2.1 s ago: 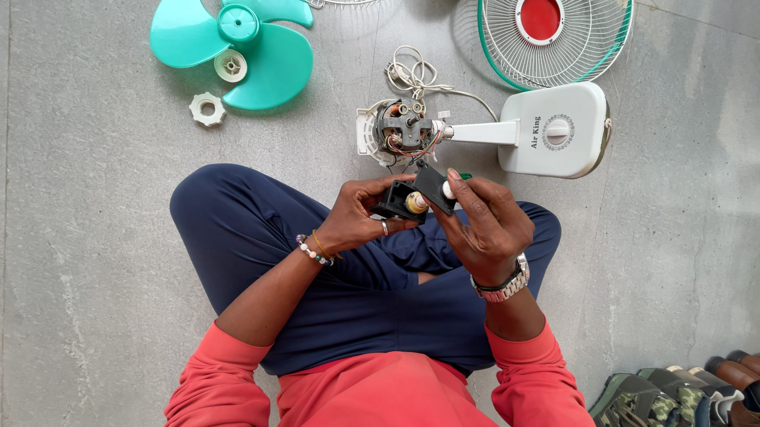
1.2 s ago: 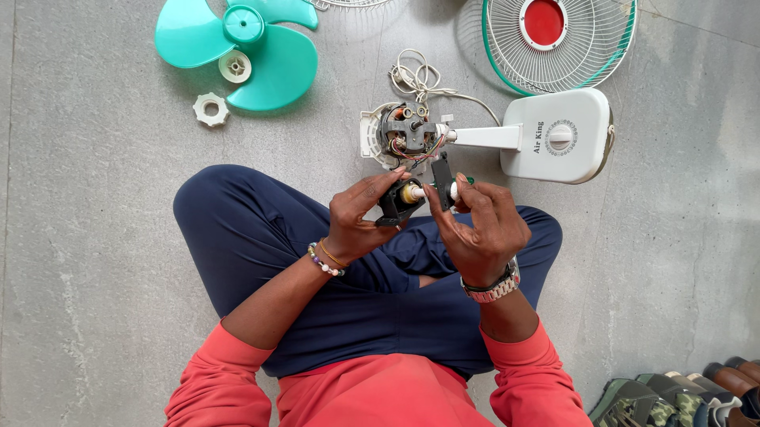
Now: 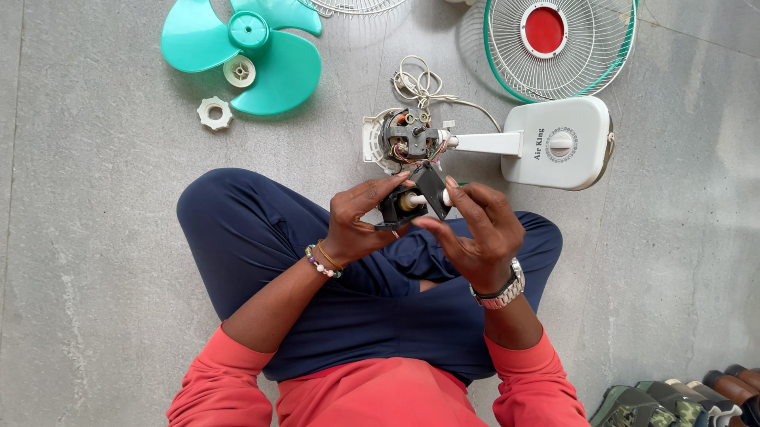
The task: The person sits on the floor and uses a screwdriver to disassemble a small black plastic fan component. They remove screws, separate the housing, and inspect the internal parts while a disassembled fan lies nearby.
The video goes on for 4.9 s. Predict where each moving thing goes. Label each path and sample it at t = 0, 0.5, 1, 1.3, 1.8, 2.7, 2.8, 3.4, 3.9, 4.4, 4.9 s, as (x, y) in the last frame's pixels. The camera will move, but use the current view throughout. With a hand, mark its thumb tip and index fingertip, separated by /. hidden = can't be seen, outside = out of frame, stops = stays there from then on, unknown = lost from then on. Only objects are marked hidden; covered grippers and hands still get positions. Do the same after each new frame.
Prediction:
black plastic gearbox housing: (401, 206) (397, 206) (402, 213) (399, 216) (398, 217) (407, 194) (408, 195) (409, 202) (408, 206) (391, 175) (389, 180)
black gearbox cover with white knob: (433, 191) (421, 210) (422, 213) (417, 216) (410, 219) (414, 196) (413, 198) (393, 200) (394, 201) (388, 174) (393, 180)
left hand: (413, 221)/(407, 173) (411, 232)/(419, 180) (413, 233)/(420, 184) (413, 238)/(421, 189) (414, 242)/(421, 194) (409, 214)/(421, 170) (412, 208)/(420, 172) (392, 197)/(415, 161) (386, 200)/(418, 164) (390, 179)/(394, 149) (390, 186)/(391, 159)
right hand: (420, 219)/(450, 185) (427, 228)/(445, 192) (414, 237)/(438, 195) (412, 242)/(429, 199) (399, 243)/(421, 206) (406, 209)/(425, 178) (404, 215)/(424, 178) (445, 202)/(444, 191) (442, 207)/(438, 200) (448, 175)/(449, 173) (422, 180)/(431, 179)

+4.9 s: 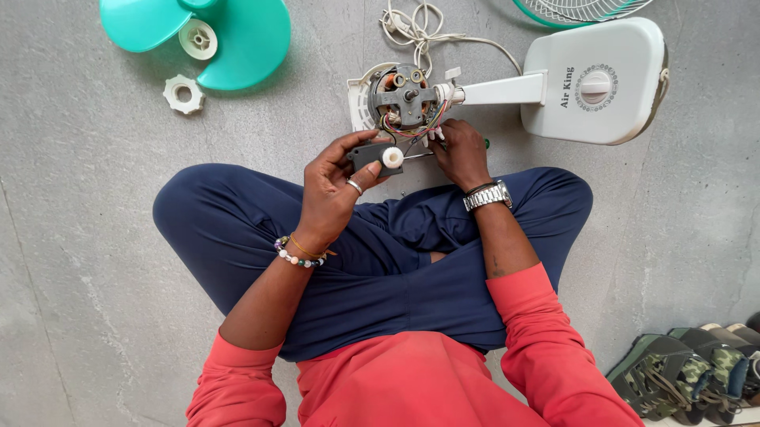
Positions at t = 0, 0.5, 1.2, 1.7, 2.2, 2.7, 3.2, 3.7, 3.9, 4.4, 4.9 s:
black plastic gearbox housing: (375, 159) (381, 161) (389, 158) (381, 157) (388, 163) (393, 169) (392, 173) (391, 166) (388, 165) (391, 165) (393, 170)
black gearbox cover with white knob: (380, 159) (387, 162) (394, 158) (387, 155) (395, 163) (400, 170) (398, 173) (398, 166) (394, 165) (397, 165) (399, 169)
left hand: (376, 167)/(376, 133) (385, 171)/(383, 136) (387, 169)/(388, 137) (381, 165)/(382, 136) (390, 174)/(389, 134) (394, 179)/(392, 138) (395, 181)/(392, 141) (390, 176)/(391, 137) (387, 172)/(390, 136) (390, 174)/(392, 140) (393, 177)/(393, 141)
right hand: (427, 142)/(437, 140) (378, 177)/(378, 170) (382, 174)/(375, 169) (384, 204)/(382, 199) (428, 181)/(437, 176) (419, 183)/(424, 179) (413, 187)/(417, 181) (412, 187)/(415, 175) (411, 186)/(409, 178) (410, 185)/(412, 177) (418, 182)/(422, 177)

